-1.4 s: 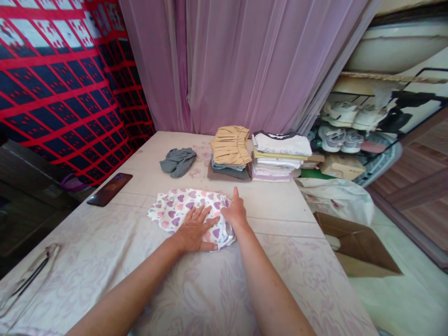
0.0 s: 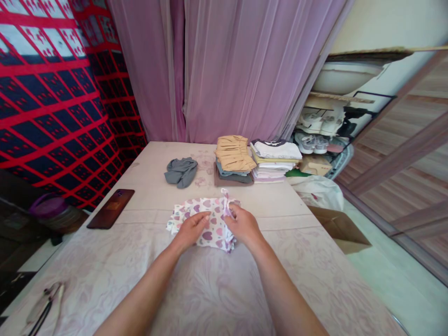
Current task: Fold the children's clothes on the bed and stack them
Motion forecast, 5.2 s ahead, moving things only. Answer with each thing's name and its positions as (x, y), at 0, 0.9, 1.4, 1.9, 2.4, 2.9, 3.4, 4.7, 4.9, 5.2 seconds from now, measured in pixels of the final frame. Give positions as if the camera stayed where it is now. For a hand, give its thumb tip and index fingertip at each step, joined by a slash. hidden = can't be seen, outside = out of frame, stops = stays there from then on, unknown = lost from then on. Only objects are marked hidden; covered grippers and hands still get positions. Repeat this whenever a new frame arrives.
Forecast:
white heart-print shorts: (207, 222) (197, 225) (195, 224) (191, 224) (192, 223) (193, 224) (192, 215) (200, 226) stops
left hand: (210, 217)/(211, 214) (191, 234)/(192, 221) (180, 236)/(180, 239) (179, 237)/(178, 242) (180, 253)/(189, 241) (178, 245)/(186, 243) (194, 248)/(196, 224) (185, 213)/(176, 200) (188, 207)/(183, 195) (189, 206)/(184, 204)
right hand: (226, 218)/(224, 214) (207, 205)/(202, 203) (194, 196)/(195, 198) (206, 227)/(195, 225) (204, 250)/(200, 249) (210, 252)/(199, 246) (205, 229)/(199, 230) (223, 215)/(224, 209) (220, 218)/(220, 215) (221, 212)/(222, 215)

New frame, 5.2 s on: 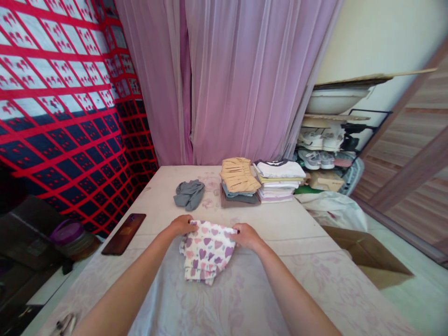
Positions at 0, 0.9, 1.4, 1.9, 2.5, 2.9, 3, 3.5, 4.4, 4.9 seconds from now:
white heart-print shorts: (207, 248) (207, 222) (239, 151) (238, 168) stops
teal-gray shorts: (189, 194) (189, 194) (189, 194) (189, 194) (189, 194) (189, 194) (189, 194) (189, 194) (193, 192) (201, 211)
left hand: (198, 229)/(193, 227) (189, 203)/(188, 206) (223, 131)/(224, 135) (227, 167)/(225, 159) (226, 163)/(224, 154) (226, 166)/(226, 160) (227, 165)/(227, 159) (228, 167)/(228, 162) (191, 194)/(187, 188) (213, 218)/(215, 217)
right hand: (230, 236)/(232, 239) (225, 210)/(226, 212) (254, 151)/(251, 151) (229, 186)/(223, 183) (230, 184)/(223, 179) (239, 179)/(236, 175) (240, 178)/(237, 174) (233, 168)/(229, 164) (244, 172)/(240, 170) (223, 233)/(219, 225)

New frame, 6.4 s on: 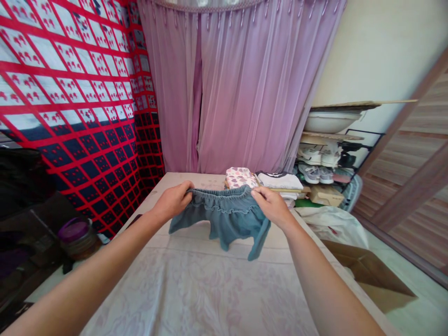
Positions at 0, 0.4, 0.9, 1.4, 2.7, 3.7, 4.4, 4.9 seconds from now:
teal-gray shorts: (221, 215) (222, 208) (217, 240) (219, 240) (201, 240) (187, 239) (203, 232) (209, 252)
left hand: (190, 194)/(194, 191) (193, 177)/(191, 181) (195, 210)/(195, 200) (175, 226)/(173, 227) (202, 246)/(203, 239) (162, 230)/(161, 229) (178, 258)/(189, 256) (192, 271)/(194, 273)
right hand: (251, 192)/(250, 197) (269, 187)/(266, 196) (251, 219)/(252, 217) (262, 243)/(262, 244) (235, 223)/(228, 214) (201, 216)/(197, 214) (245, 232)/(235, 230) (252, 250)/(241, 248)

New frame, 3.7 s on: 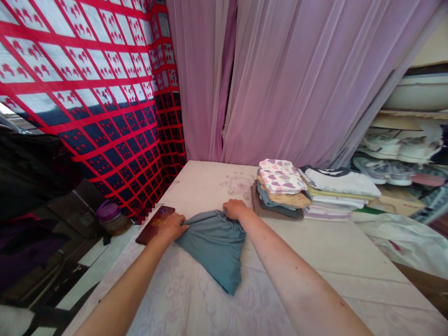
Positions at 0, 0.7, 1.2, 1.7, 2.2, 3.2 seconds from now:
teal-gray shorts: (216, 245) (241, 245) (244, 266) (240, 265) (240, 268) (240, 262)
left hand: (187, 225)/(185, 224) (207, 271)/(220, 270) (223, 287)/(224, 286) (217, 216)/(212, 219) (218, 228)/(219, 227) (220, 224)/(221, 215)
right hand: (228, 214)/(224, 211) (291, 249)/(278, 243) (301, 272)/(283, 265) (244, 251)/(241, 235) (245, 250)/(242, 236) (230, 222)/(222, 215)

